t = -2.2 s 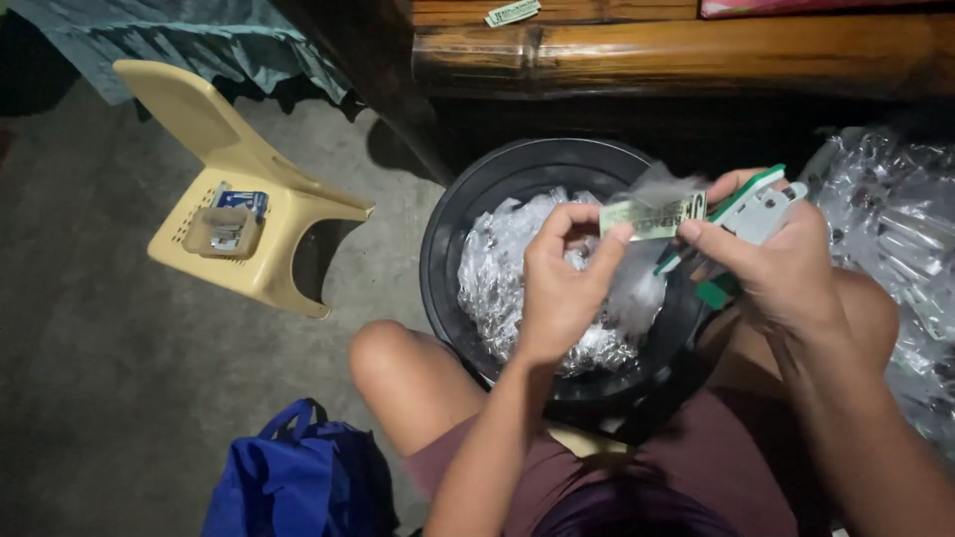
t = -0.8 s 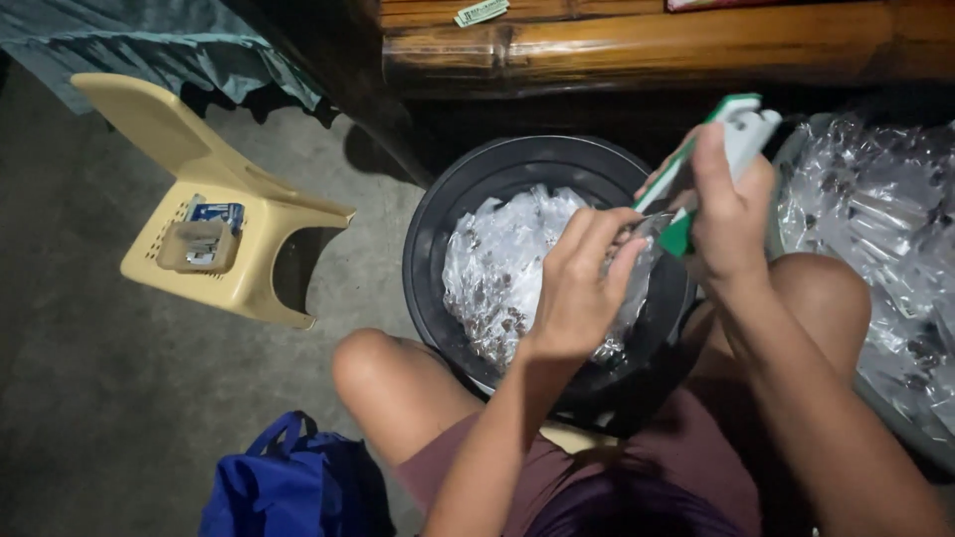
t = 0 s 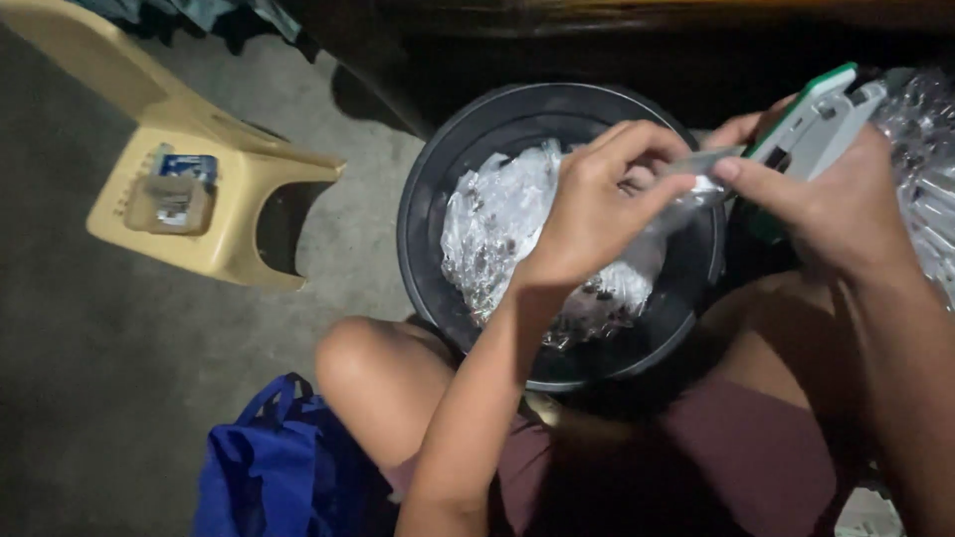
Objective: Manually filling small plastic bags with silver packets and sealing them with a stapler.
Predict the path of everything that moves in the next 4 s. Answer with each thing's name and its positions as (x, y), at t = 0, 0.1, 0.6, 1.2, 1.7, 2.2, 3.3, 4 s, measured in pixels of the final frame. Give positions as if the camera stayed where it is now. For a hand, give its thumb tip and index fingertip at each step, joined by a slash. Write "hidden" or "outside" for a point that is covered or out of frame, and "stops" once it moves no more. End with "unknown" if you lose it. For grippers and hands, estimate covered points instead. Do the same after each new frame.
green and white stapler: (806, 137) (855, 118) (876, 176) (683, 262) (841, 286) (941, 318) (800, 187) (777, 165)
clear plastic packets with paper label: (675, 201) (710, 167) (752, 164) (628, 285) (690, 302) (740, 380) (686, 319) (670, 266)
left hand: (688, 182)/(678, 165) (676, 171)/(666, 121) (574, 274)/(570, 270) (574, 213)/(582, 206) (677, 372)/(644, 304) (690, 357)/(754, 381) (689, 277)/(689, 256) (663, 242)/(659, 227)
right hand: (724, 157)/(754, 125) (759, 134)/(822, 100) (827, 155)/(842, 153) (662, 290)/(687, 270) (752, 270)/(782, 271) (793, 326)/(860, 302) (788, 129)/(788, 196) (767, 115)/(730, 154)

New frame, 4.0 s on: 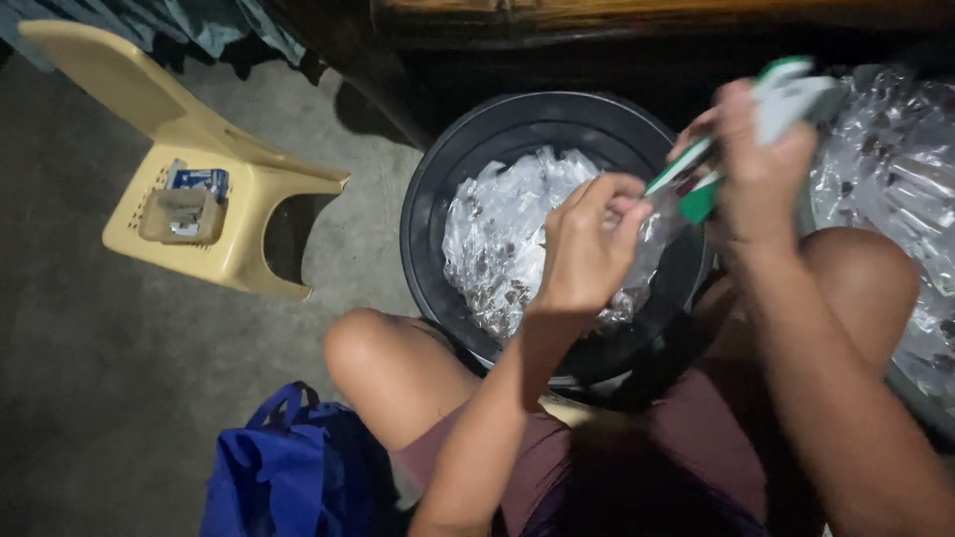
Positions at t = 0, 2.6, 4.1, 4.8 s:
green and white stapler: (742, 131) (775, 121) (876, 166) (790, 65)
clear plastic packets with paper label: (654, 231) (670, 140) (695, 203) (674, 215)
left hand: (646, 209)/(641, 195) (532, 230)/(532, 233) (727, 223)/(753, 152) (683, 178)/(675, 159)
right hand: (728, 86)/(700, 126) (712, 131)/(746, 106) (764, 177)/(821, 141) (774, 1)/(753, 81)

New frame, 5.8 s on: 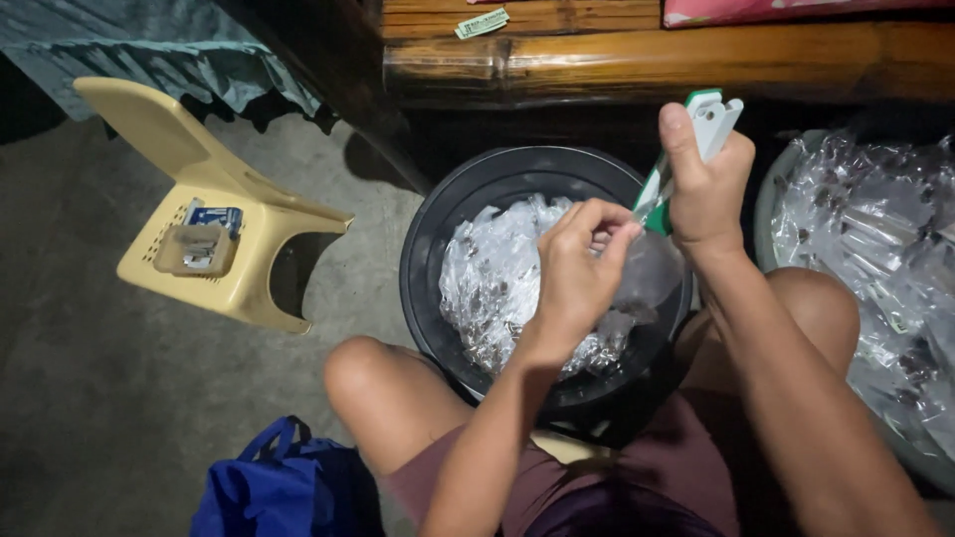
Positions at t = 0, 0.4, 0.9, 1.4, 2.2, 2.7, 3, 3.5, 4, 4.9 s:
green and white stapler: (689, 152) (707, 185) (704, 218) (727, 231) (725, 231) (714, 223) (721, 217) (692, 236) (691, 242) (682, 257)
clear plastic packets with paper label: (645, 272) (637, 267) (606, 260) (633, 253) (631, 244) (618, 255) (623, 249) (620, 249) (616, 253) (613, 267)
left hand: (641, 226)/(630, 222) (628, 237)/(617, 228) (581, 223)/(565, 209) (623, 235)/(602, 202) (652, 293)/(593, 204) (589, 249)/(582, 237) (590, 244)/(591, 246) (617, 243)/(601, 190) (620, 246)/(595, 195) (622, 258)/(598, 214)
right hand: (669, 108)/(680, 161) (747, 129)/(698, 170) (657, 222)/(672, 210) (660, 234)/(692, 214) (656, 227)/(684, 227) (673, 231)/(693, 219) (672, 227)/(696, 213) (647, 244)/(671, 228) (653, 244)/(672, 239) (656, 258)/(670, 249)

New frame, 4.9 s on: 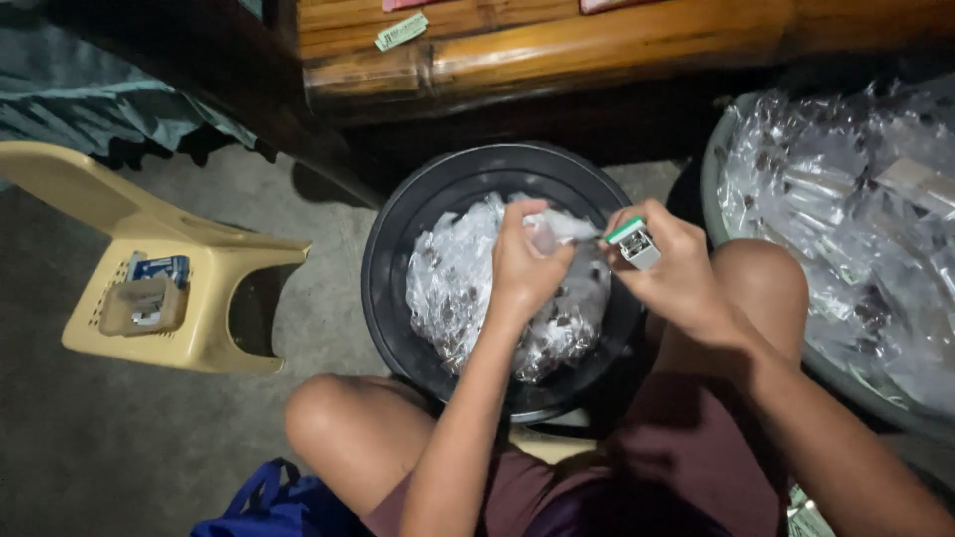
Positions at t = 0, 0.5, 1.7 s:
green and white stapler: (631, 243) (633, 237) (644, 272)
clear plastic packets with paper label: (567, 261) (561, 308) (598, 310)
left hand: (576, 250)/(547, 208) (571, 269)/(559, 228) (617, 320)/(625, 259)
right hand: (606, 247)/(617, 237) (615, 252)/(621, 232) (618, 295)/(626, 259)

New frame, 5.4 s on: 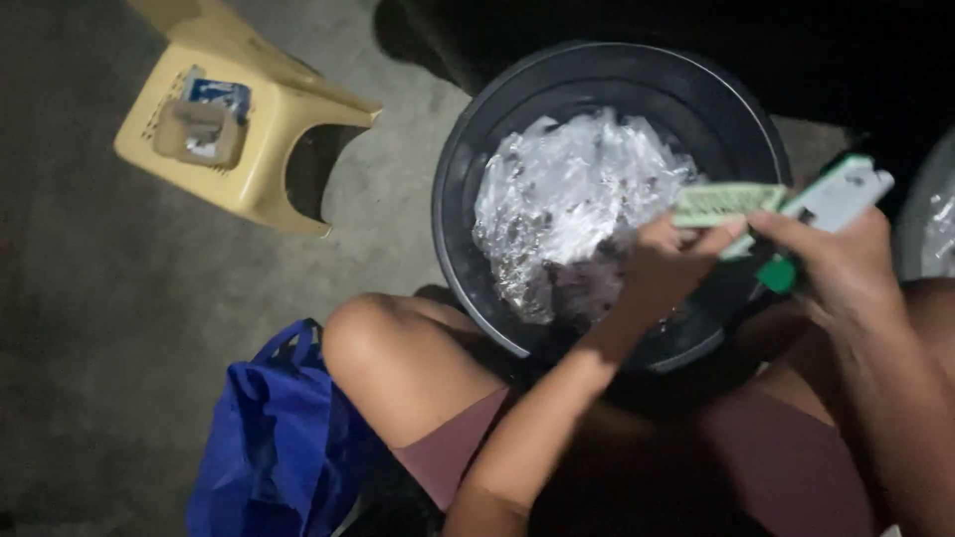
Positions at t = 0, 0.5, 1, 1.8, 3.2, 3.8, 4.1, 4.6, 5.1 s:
green and white stapler: (818, 212) (840, 214) (862, 217) outside (901, 168) (887, 167) (870, 193) (814, 207) (840, 236)
clear plastic packets with paper label: (727, 206) (767, 194) (805, 183) (855, 182) (778, 272) (731, 193) (736, 201) (701, 225) (749, 196)
left hand: (733, 232)/(729, 218) (538, 168)/(533, 169) (538, 186)/(538, 179) (876, 295)/(809, 157) (768, 259)/(799, 241) (702, 203)/(700, 158) (551, 249)/(551, 252) (584, 201)/(578, 203) (726, 264)/(693, 264)

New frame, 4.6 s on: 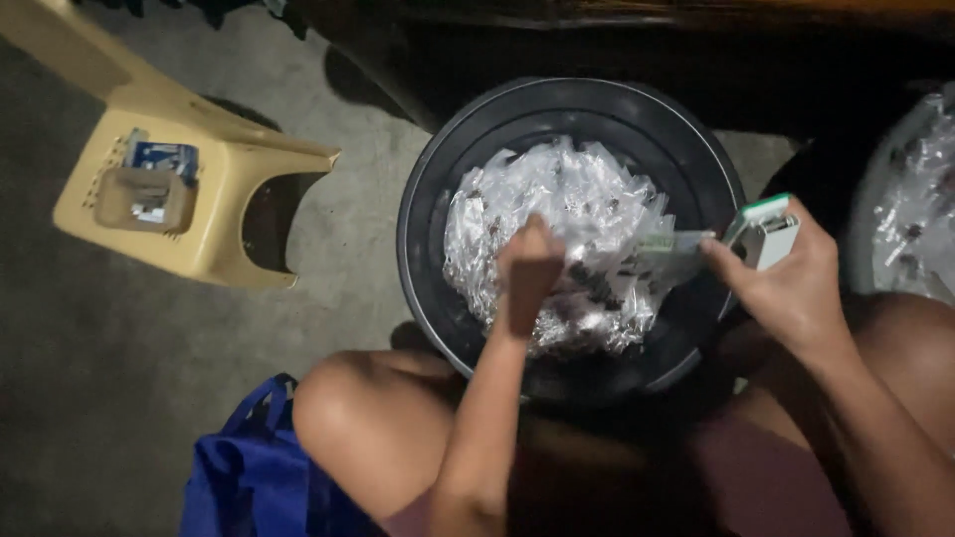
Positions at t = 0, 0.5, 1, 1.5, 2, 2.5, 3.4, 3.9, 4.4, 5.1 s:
green and white stapler: (764, 234) (789, 269) (805, 364) (804, 382) (842, 355) (946, 366) (790, 336) (740, 283) (770, 289) (765, 288)
clear plastic packets with paper label: (661, 257) (700, 234) (694, 373) (694, 417) (707, 382) (705, 360) (650, 326) (633, 309) (670, 283) (654, 287)
left hand: (548, 233)/(543, 235) (684, 315)/(653, 314) (695, 431)/(665, 387) (675, 418)/(705, 402) (688, 385)/(707, 365) (691, 345)/(683, 342) (624, 282)/(636, 282) (595, 308)/(572, 271) (492, 330)/(485, 331) (519, 242)/(512, 235)
right hand: (707, 240)/(744, 237) (734, 263)/(767, 263) (733, 359)/(768, 355) (729, 382)/(762, 372) (744, 358)/(784, 350) (875, 314)/(895, 312) (831, 290)/(800, 290) (685, 290)/(711, 282) (722, 304)/(734, 280) (709, 304)/(717, 282)

